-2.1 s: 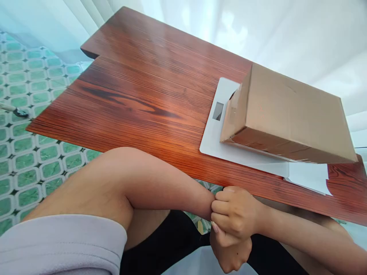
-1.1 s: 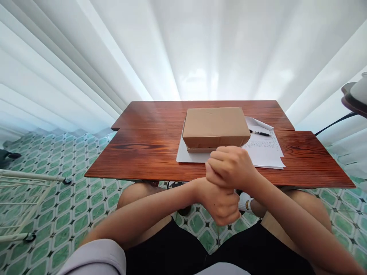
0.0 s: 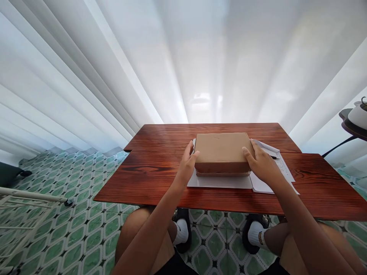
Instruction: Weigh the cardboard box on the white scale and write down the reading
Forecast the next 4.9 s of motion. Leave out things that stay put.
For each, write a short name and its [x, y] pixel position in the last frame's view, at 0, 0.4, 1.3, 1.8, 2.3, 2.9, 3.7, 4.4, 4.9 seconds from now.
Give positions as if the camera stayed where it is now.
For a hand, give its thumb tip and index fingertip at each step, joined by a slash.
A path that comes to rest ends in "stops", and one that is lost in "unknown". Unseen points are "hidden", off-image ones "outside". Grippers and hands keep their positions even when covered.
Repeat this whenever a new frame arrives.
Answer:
brown cardboard box: [222, 152] [224, 152] [223, 150] [215, 144] [198, 139] [162, 140] [154, 152] [156, 155] [153, 158]
left hand: [197, 151]/[192, 141] [203, 152]/[197, 144] [201, 151]/[195, 140] [189, 146]/[186, 132] [169, 140]/[170, 128] [133, 138]/[133, 129] [130, 145]/[128, 136] [137, 150]/[132, 148] unknown
right hand: [245, 148]/[250, 141] [245, 149]/[252, 145] [242, 150]/[250, 143] [228, 165]/[242, 137] [213, 158]/[226, 132] [179, 158]/[192, 133] [166, 166]/[181, 147] [166, 168]/[182, 144] [165, 169]/[177, 144]

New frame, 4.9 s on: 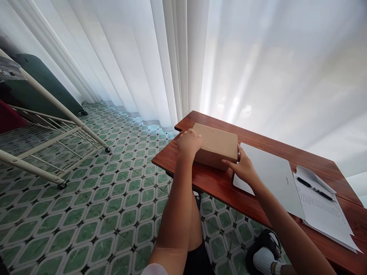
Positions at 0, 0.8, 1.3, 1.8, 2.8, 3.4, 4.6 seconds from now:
black pen: [314, 189] [314, 189] [314, 189] [314, 189] [314, 189] [314, 189] [354, 212]
right hand: [223, 160]/[234, 142] [231, 163]/[238, 144] [264, 176]/[259, 172] [285, 209]/[280, 206] [321, 193]/[313, 190] [322, 195]/[317, 187] [335, 191]/[333, 193]

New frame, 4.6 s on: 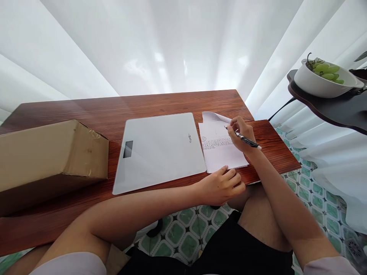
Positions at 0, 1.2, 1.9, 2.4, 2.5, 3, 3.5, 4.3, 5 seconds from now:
black pen: [243, 137] [236, 142] [236, 142] [237, 140] [236, 140] [247, 140] [231, 141] [220, 133] [224, 134]
left hand: [233, 189]/[240, 184] [232, 190]/[238, 184] [232, 189]/[237, 184] [232, 189]/[237, 184] [232, 189]/[236, 184] [232, 190]/[238, 182] [231, 189]/[236, 183] [231, 189]/[236, 182] [239, 196]/[240, 193]
right hand: [228, 126]/[229, 128] [217, 140]/[224, 147] [217, 139]/[224, 147] [218, 140]/[225, 147] [218, 140]/[225, 147] [229, 129]/[234, 135] [235, 135]/[230, 129] [233, 134]/[230, 129] [202, 134]/[206, 143]

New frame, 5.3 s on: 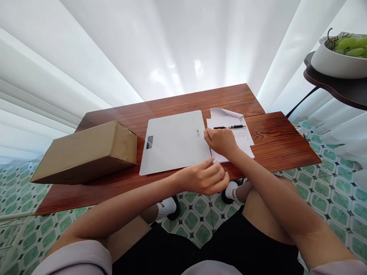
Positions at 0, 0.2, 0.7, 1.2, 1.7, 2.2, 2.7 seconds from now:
brown cardboard box: [87, 153] [87, 153] [87, 153] [87, 153] [87, 153] [87, 153] [96, 151]
left hand: [224, 178]/[225, 174] [188, 161]/[193, 159] [74, 157]/[72, 145] [69, 164]/[69, 154] [48, 170]/[42, 160] [46, 171]/[38, 160] [53, 169]/[48, 159]
right hand: [205, 131]/[211, 138] [205, 132]/[211, 139] [203, 136]/[211, 144] [205, 138]/[215, 146] [197, 147]/[207, 154] [131, 156]/[135, 145] [116, 161]/[112, 142]

